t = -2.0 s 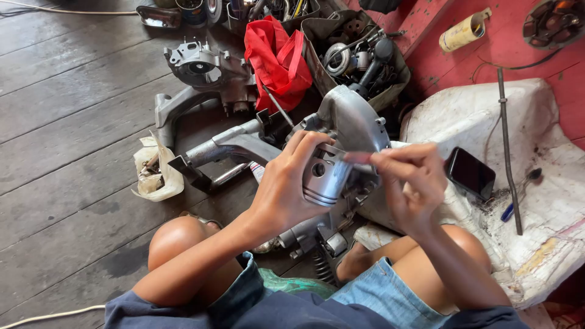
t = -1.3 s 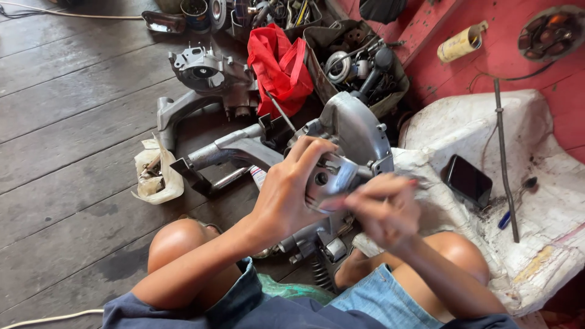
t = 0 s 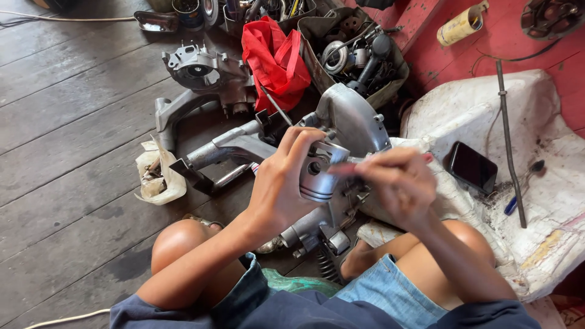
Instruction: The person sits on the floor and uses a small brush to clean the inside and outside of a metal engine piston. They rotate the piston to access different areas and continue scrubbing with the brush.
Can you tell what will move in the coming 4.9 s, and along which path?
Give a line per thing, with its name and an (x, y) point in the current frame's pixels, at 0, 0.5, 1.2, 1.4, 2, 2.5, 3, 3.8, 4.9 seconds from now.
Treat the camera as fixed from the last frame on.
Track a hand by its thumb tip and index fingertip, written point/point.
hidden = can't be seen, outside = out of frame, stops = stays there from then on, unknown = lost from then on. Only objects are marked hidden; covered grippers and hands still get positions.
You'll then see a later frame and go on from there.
small pink-handled brush: (380, 164) (361, 181) (386, 157) (374, 171) (371, 172) (356, 188) (389, 151) (381, 174) (365, 191)
left hand: (333, 186)/(324, 139) (340, 187)/(323, 142) (331, 186)/(322, 149) (335, 184)/(321, 149) (330, 191)/(322, 147) (324, 197)/(319, 147) (333, 202)/(325, 139) (334, 201)/(327, 139) (344, 200)/(327, 139)
right hand: (373, 177)/(362, 170) (356, 193)/(338, 188) (376, 160)/(366, 159) (358, 176)/(348, 176) (359, 180)/(345, 180) (346, 196)/(336, 197) (381, 155)/(372, 152) (363, 183)/(355, 185) (342, 200)/(338, 201)

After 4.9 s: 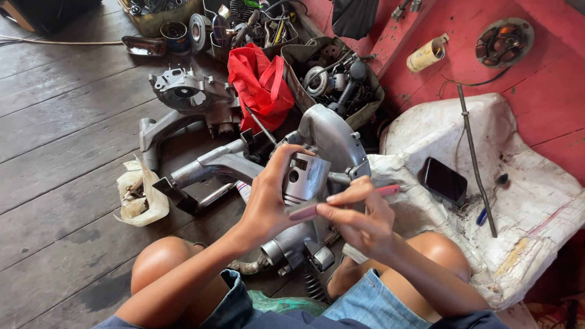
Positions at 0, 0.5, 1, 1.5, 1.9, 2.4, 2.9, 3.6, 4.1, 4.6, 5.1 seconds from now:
small pink-handled brush: (344, 201) (372, 168) (354, 188) (357, 185) (342, 201) (363, 176) (359, 189) (366, 183) (363, 182) (338, 206) (362, 176)
left hand: (325, 210)/(308, 154) (321, 210)/(302, 154) (321, 206)/(302, 155) (315, 208)/(306, 155) (318, 210)/(309, 158) (314, 213)/(310, 161) (314, 214)/(309, 158) (320, 212)/(311, 164) (319, 215)/(308, 159) stops
right hand: (323, 211)/(319, 211) (355, 171)/(352, 165) (336, 198)/(329, 197) (339, 194)/(330, 193) (329, 211)/(319, 211) (348, 183)/(339, 182) (344, 200)/(335, 199) (354, 190)/(345, 188) (348, 191)/(341, 191) (322, 216)/(315, 218) (349, 180)/(341, 178)

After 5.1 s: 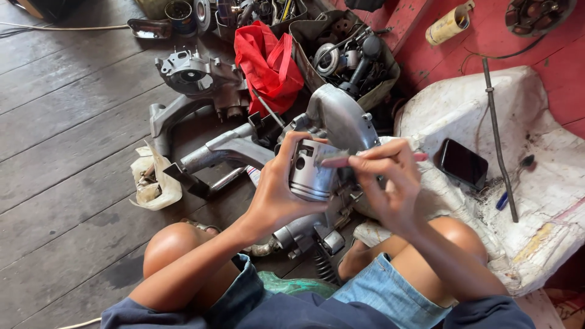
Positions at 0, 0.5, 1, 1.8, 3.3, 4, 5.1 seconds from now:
silver metal engine piston: (314, 171) (310, 170) (345, 203) (340, 173) (340, 172) (323, 178) (337, 198)
small pink-handled brush: (374, 160) (353, 179) (491, 128) (454, 147) (402, 166) (384, 169) (411, 166)
left hand: (330, 203)/(315, 144) (325, 199)/(310, 142) (366, 229)/(350, 180) (368, 209)/(330, 138) (367, 201)/(337, 151) (350, 204)/(321, 160) (363, 234)/(337, 178)
right hand: (360, 164)/(351, 162) (347, 192)/(334, 191) (474, 134)/(485, 122) (438, 143)/(438, 145) (366, 181)/(379, 170) (352, 179)/(358, 181) (385, 171)/(390, 177)

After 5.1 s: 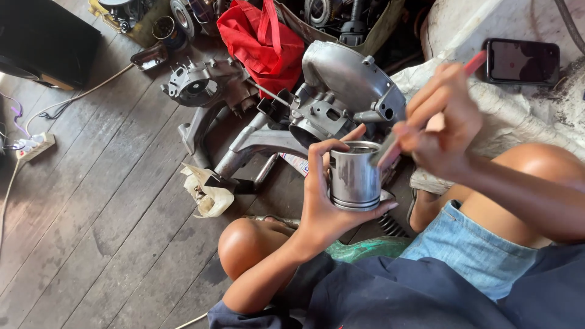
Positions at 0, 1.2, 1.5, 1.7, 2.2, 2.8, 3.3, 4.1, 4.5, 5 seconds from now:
silver metal engine piston: (355, 175) (360, 176) (356, 177) (355, 180) (349, 179) (352, 172) (360, 171) (365, 175) (367, 173) (355, 180)
small pink-handled brush: (431, 109) (421, 143) (408, 147) (430, 105) (399, 144) (408, 132) (416, 108) (421, 120) (426, 99) (390, 150)
left hand: (394, 206)/(348, 154) (397, 217)/(359, 120) (392, 213)/(359, 128) (389, 212)/(354, 135) (382, 197)/(353, 136) (385, 188)/(353, 132) (384, 195)/(362, 132) (374, 166)/(367, 143) (359, 170)/(363, 142) (362, 183)/(363, 144)
right hand: (400, 127)/(412, 129) (382, 158)/(405, 171) (371, 166)/(396, 175) (388, 111)/(415, 130) (364, 162)/(386, 173) (367, 152)/(392, 163) (395, 100)/(412, 123) (374, 138)/(397, 155) (388, 94)/(414, 123) (351, 167)/(381, 180)

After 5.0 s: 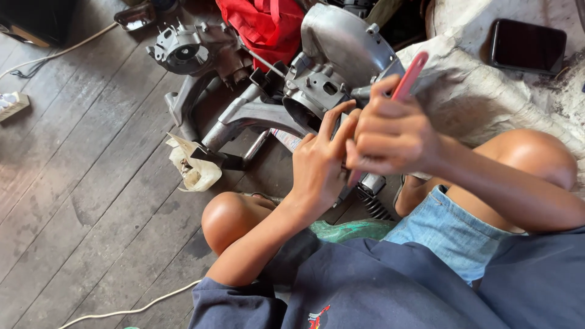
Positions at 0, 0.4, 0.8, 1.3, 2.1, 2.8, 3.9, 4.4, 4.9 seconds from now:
silver metal engine piston: (346, 153) (357, 147) (359, 145) (341, 153) (354, 150) (353, 148) (347, 148) (351, 150) (343, 148)
small pink-handled brush: (387, 118) (406, 83) (425, 69) (377, 116) (409, 75) (403, 81) (389, 99) (403, 84) (379, 121)
left hand: (353, 157)/(358, 114) (361, 146)/(357, 109) (350, 150)/(357, 110) (349, 162)/(347, 116) (353, 143)/(350, 114) (356, 147)/(350, 115) (360, 140)/(351, 116) (360, 143)/(355, 118) (349, 147)/(351, 114)
right hand: (344, 135)/(374, 151) (358, 98)/(382, 122) (388, 70)/(406, 97) (341, 131)/(370, 148) (378, 70)/(400, 91) (370, 82)/(392, 104) (350, 114)/(376, 131) (357, 99)/(384, 109) (342, 148)/(359, 153)

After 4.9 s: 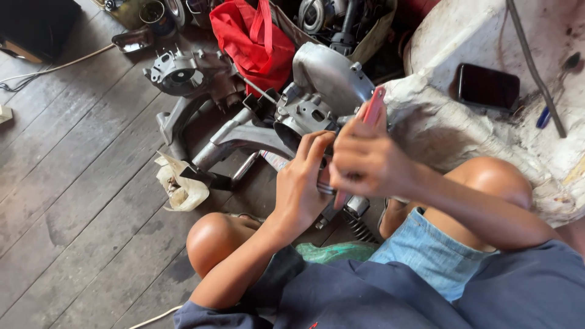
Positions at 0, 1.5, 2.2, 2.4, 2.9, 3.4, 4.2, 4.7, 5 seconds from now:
small pink-handled brush: (360, 147) (384, 108) (377, 128) (369, 141) (359, 151) (399, 103) (376, 143) (393, 118) (379, 130)
left hand: (334, 170)/(335, 140) (347, 180)/(336, 145) (346, 174)/(333, 139) (347, 172)/(336, 139) (344, 195)/(332, 135) (338, 186)/(328, 133) (341, 196)/(330, 136) (346, 196)/(324, 140) (347, 199)/(326, 138)
right hand: (328, 170)/(342, 175) (352, 115)/(367, 126) (338, 129)/(354, 150) (331, 146)/(351, 164) (318, 159)/(341, 172) (359, 102)/(381, 119) (336, 147)/(355, 169) (355, 113)/(373, 130) (341, 135)/(362, 157)

